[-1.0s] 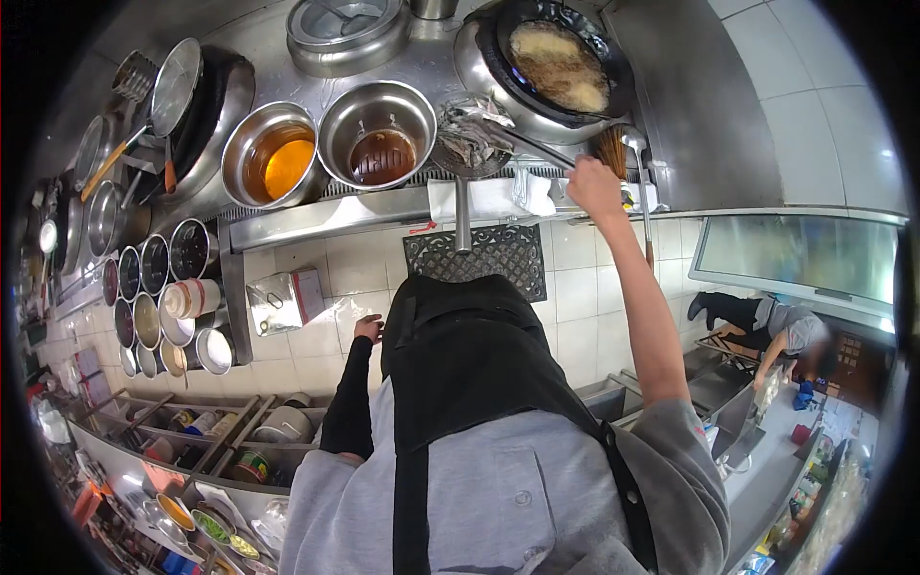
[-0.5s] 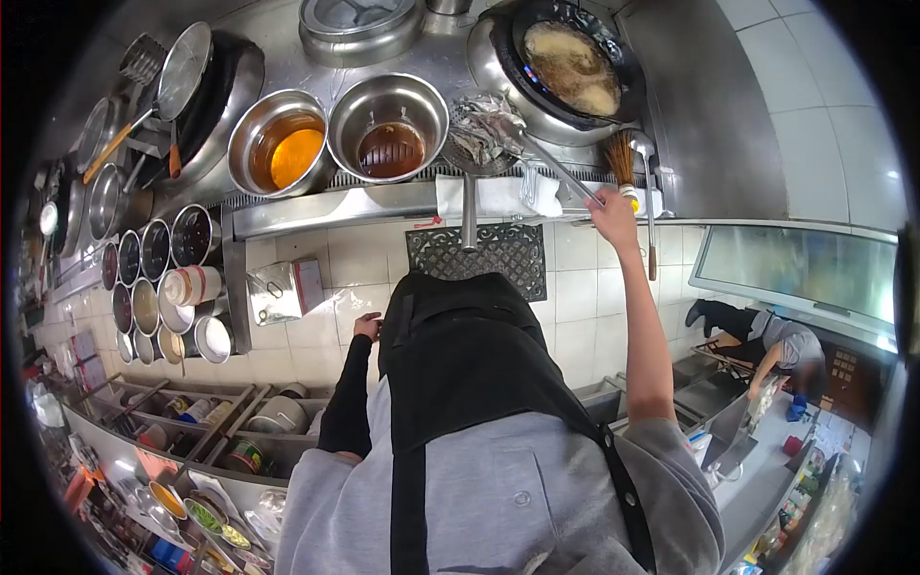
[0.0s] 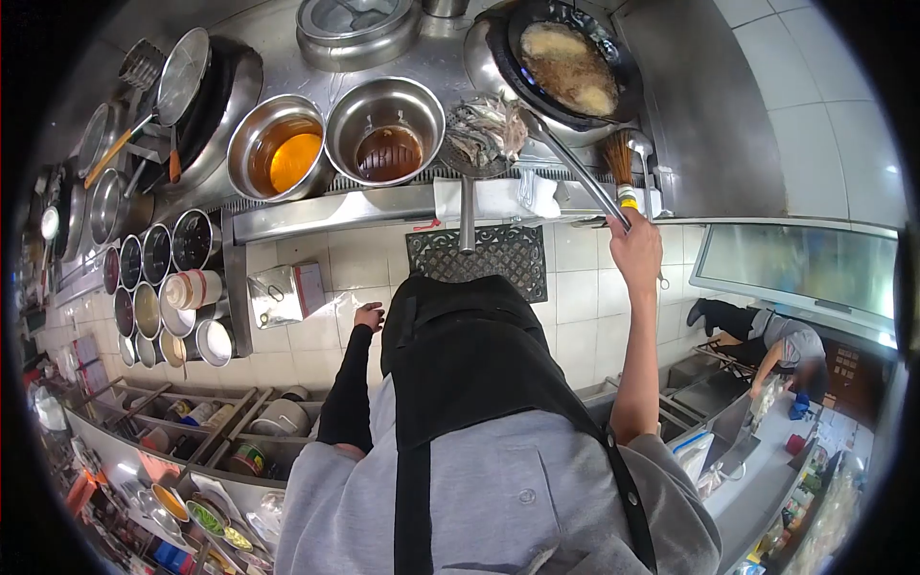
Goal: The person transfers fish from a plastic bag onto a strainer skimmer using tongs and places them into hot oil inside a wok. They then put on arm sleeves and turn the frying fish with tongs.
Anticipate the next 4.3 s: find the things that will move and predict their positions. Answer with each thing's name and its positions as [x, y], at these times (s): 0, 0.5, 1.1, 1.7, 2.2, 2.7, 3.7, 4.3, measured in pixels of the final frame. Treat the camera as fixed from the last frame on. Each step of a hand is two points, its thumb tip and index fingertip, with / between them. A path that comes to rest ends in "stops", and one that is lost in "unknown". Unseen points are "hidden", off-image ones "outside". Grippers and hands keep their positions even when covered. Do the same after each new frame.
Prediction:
long metal tongs: [578, 170] [659, 118] [656, 88] [657, 199] [636, 220] [647, 224] [631, 239] [557, 212]
small silver fish: [513, 131] [591, 71] [621, 73] hidden hidden hidden hidden hidden
left hand: [377, 313]/[382, 302] [384, 314]/[389, 306] [447, 332]/[446, 321] [482, 297]/[478, 294] [526, 273]/[519, 275] [560, 207]/[570, 209] [516, 328]/[511, 330] [379, 394]/[384, 390]
right hand: [615, 220]/[623, 217] [690, 170]/[696, 169] [680, 112]/[685, 111] [674, 246]/[675, 242] [635, 255]/[637, 250] [644, 238]/[642, 242] [626, 279]/[634, 269] [588, 250]/[594, 242]

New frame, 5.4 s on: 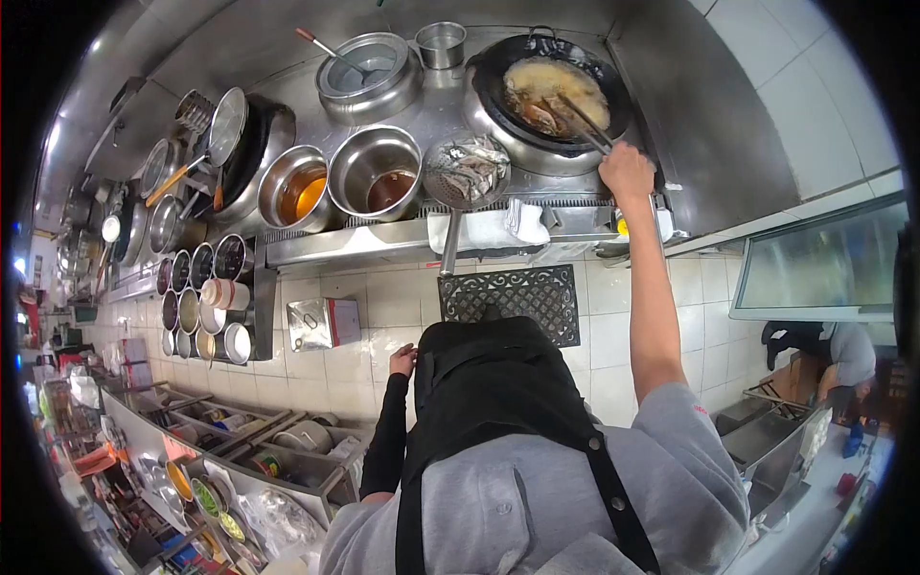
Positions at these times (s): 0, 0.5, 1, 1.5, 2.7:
long metal tongs: [586, 126] [520, 204] [518, 179] [531, 175] [587, 146]
small silver fish: hidden hidden hidden [477, 161] [532, 117]
left hand: [414, 349]/[412, 342] [412, 375]/[415, 375] [404, 361]/[411, 351] [403, 365]/[409, 356] [402, 357]/[409, 348]
right hand: [611, 160]/[619, 159] [562, 239]/[566, 232] [557, 203]/[562, 201] [568, 198]/[573, 190] [625, 187]/[634, 182]

